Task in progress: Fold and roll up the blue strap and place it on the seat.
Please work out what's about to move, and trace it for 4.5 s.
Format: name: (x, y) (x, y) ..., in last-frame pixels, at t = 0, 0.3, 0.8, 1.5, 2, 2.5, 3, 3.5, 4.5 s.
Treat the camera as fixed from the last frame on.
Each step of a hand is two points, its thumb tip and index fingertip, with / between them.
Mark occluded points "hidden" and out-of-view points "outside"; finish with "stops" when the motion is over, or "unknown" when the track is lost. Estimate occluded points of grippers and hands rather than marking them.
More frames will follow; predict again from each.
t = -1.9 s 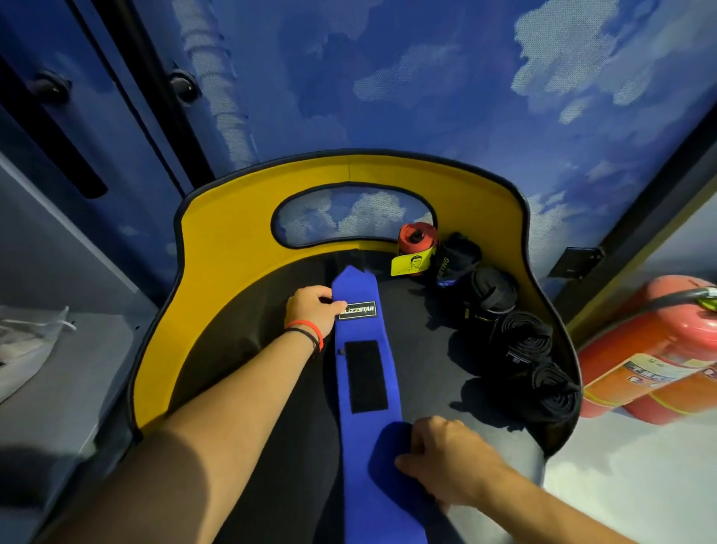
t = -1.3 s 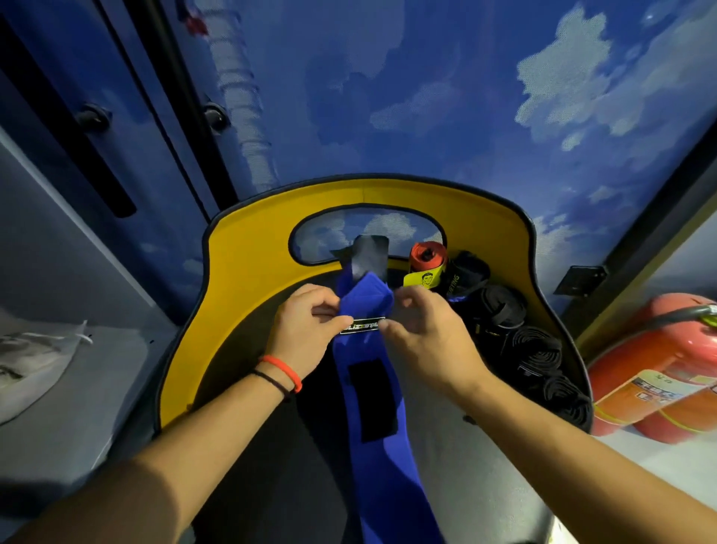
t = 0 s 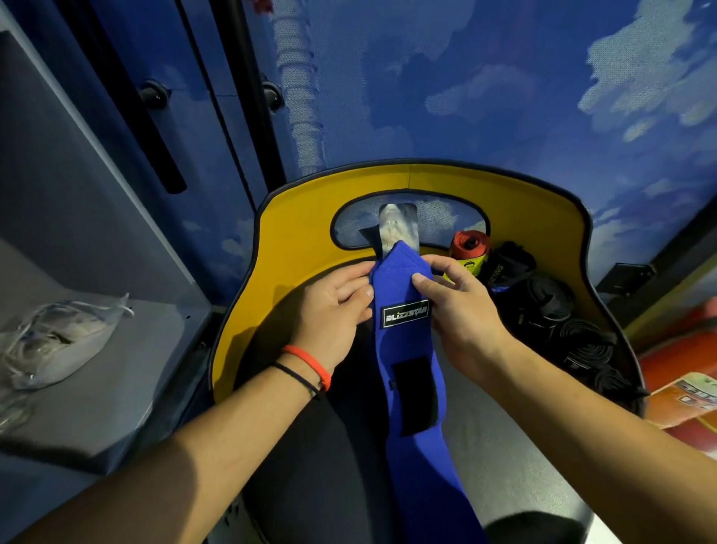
blue strap with black velcro: (417, 421) (420, 420) (420, 422) (402, 423) (414, 389) (415, 393) (401, 393) (399, 409) (384, 351)
left hand: (371, 284)/(378, 261) (378, 285)/(384, 262) (382, 285)/(377, 263) (385, 289)/(376, 256) (357, 266)/(356, 301) (342, 251)/(345, 286) (334, 247)/(343, 253) (355, 248)/(349, 247) (352, 281)/(347, 285)
right hand: (412, 278)/(411, 266) (420, 278)/(425, 264) (416, 273)/(434, 265) (381, 292)/(387, 286) (408, 270)/(402, 264) (398, 289)/(398, 306) (399, 294)/(394, 285) (361, 333)/(433, 277) (366, 376)/(392, 338)

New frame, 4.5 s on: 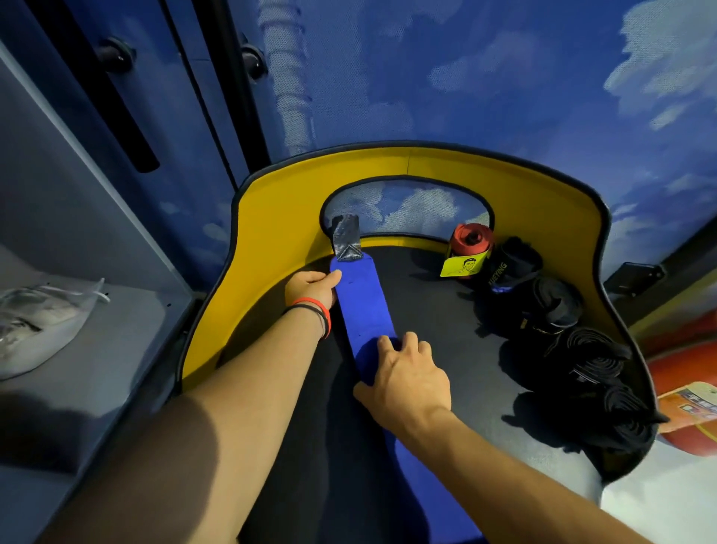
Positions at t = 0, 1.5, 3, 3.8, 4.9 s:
blue strap with black velcro: (374, 353) (392, 376) (407, 425) (402, 433) (390, 449)
left hand: (342, 275)/(336, 279) (387, 323)/(374, 317) (419, 397)/(391, 338) (418, 539)/outside outside
right hand: (353, 382)/(384, 340) (373, 458)/(396, 381) outside/(452, 542) outside outside

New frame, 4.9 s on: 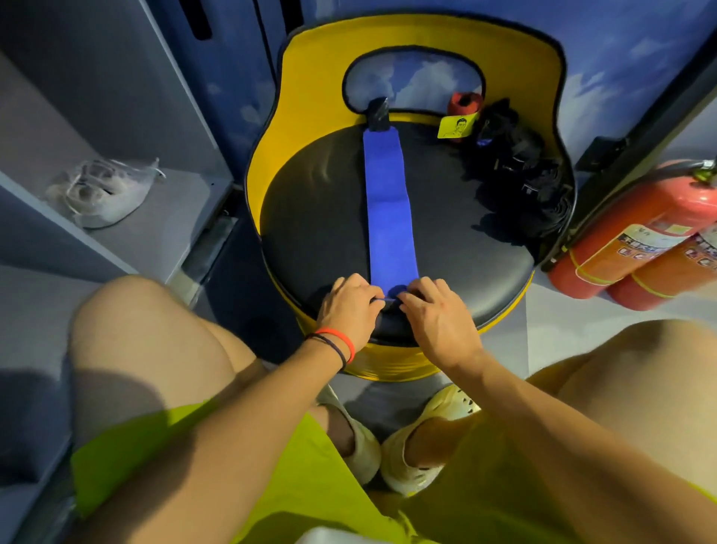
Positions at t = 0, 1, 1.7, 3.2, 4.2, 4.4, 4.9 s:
left hand: (381, 294)/(379, 295) (379, 276)/(376, 283) (390, 290)/(385, 274) (373, 275)/(368, 270) (375, 270)/(360, 295) (377, 261)/(358, 287) (378, 255)/(369, 262)
right hand: (408, 306)/(406, 299) (407, 295)/(412, 277) (410, 288)/(415, 278) (414, 269)/(414, 271) (399, 275)/(416, 295) (399, 267)/(412, 268) (404, 285)/(407, 262)

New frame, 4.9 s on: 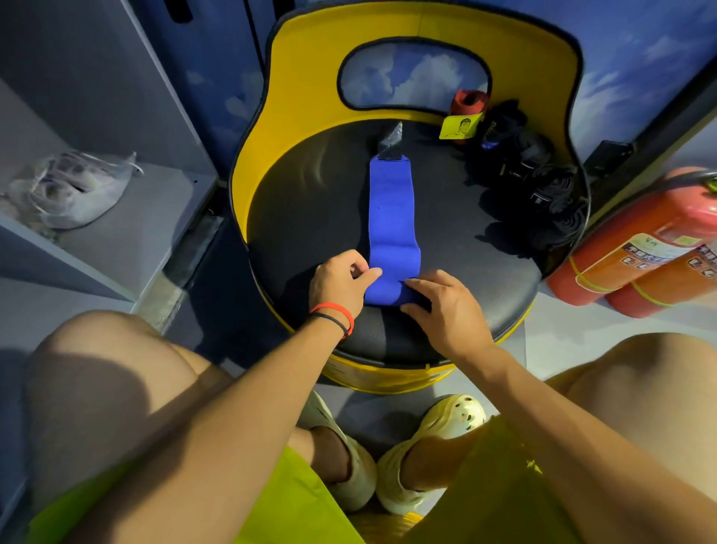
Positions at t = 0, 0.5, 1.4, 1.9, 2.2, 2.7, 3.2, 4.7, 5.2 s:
blue strap with black velcro: (393, 236) (392, 246) (391, 247) (390, 253) (387, 250) (391, 246) (394, 262) (391, 263) (393, 258)
left hand: (377, 269)/(367, 277) (379, 293)/(367, 294) (378, 270)/(365, 292) (387, 302)/(372, 281) (383, 290)/(371, 292) (381, 268)/(370, 259) (380, 287)/(371, 282) (390, 280)/(372, 278) (377, 243)/(384, 222)
right hand: (405, 302)/(408, 277) (407, 295)/(417, 289) (399, 303)/(412, 273) (404, 293)/(410, 288) (399, 286)/(416, 276) (403, 281)/(409, 257) (405, 286)/(416, 276) (403, 294)/(406, 279) (396, 310)/(407, 282)

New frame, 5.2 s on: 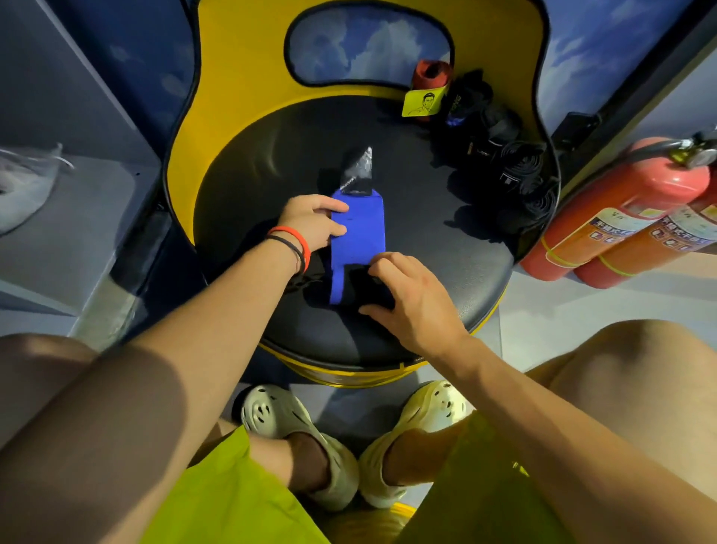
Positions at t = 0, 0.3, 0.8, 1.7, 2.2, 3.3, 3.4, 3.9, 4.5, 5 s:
blue strap with black velcro: (358, 252) (356, 248) (356, 239) (356, 263) (356, 254) (356, 213) (358, 211) (359, 250) (346, 234) (350, 218)
left hand: (340, 237)/(347, 213) (339, 233)/(343, 212) (349, 252)/(341, 231) (348, 297)/(339, 252) (349, 256)/(345, 242) (345, 182)/(347, 203) (355, 190)/(351, 190) (358, 240)/(349, 238) (357, 196)/(338, 221) (348, 245)/(333, 210)
right hand: (365, 310)/(375, 279) (363, 278)/(368, 245) (359, 259)/(371, 231) (369, 283)/(382, 286) (362, 246)/(380, 265) (358, 241)/(367, 208) (357, 236)/(368, 209) (362, 267)/(374, 240) (351, 264)/(360, 211) (358, 250)/(368, 217)

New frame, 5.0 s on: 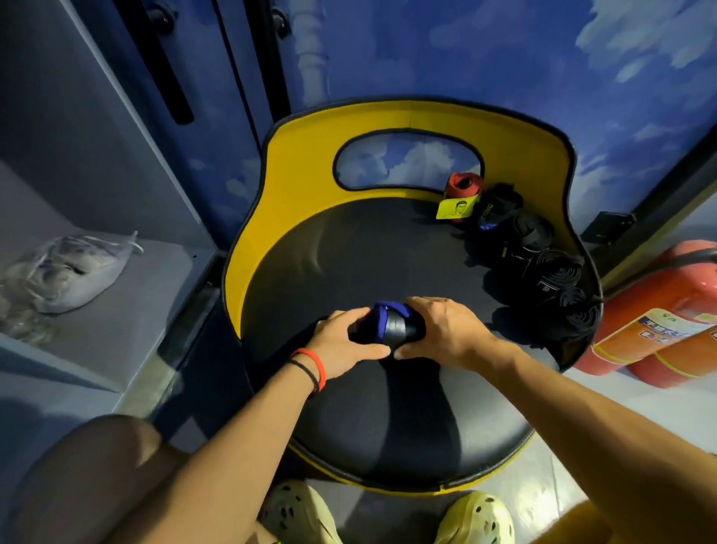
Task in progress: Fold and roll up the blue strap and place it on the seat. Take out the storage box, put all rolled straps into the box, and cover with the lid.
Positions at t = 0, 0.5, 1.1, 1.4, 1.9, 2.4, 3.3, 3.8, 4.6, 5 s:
blue strap with black velcro: (390, 325) (429, 334) (413, 205) (432, 182) (433, 174) (440, 161) stops
left hand: (386, 349)/(371, 310) (428, 372)/(422, 314) (418, 230)/(391, 207) (437, 203)/(414, 184) (435, 200)/(416, 178) (360, 195)/(351, 187) unknown
right hand: (396, 354)/(406, 320) (420, 367)/(428, 319) (429, 293)/(438, 252) (429, 282)/(434, 246) (429, 279)/(431, 251) (389, 243)/(394, 211) unknown

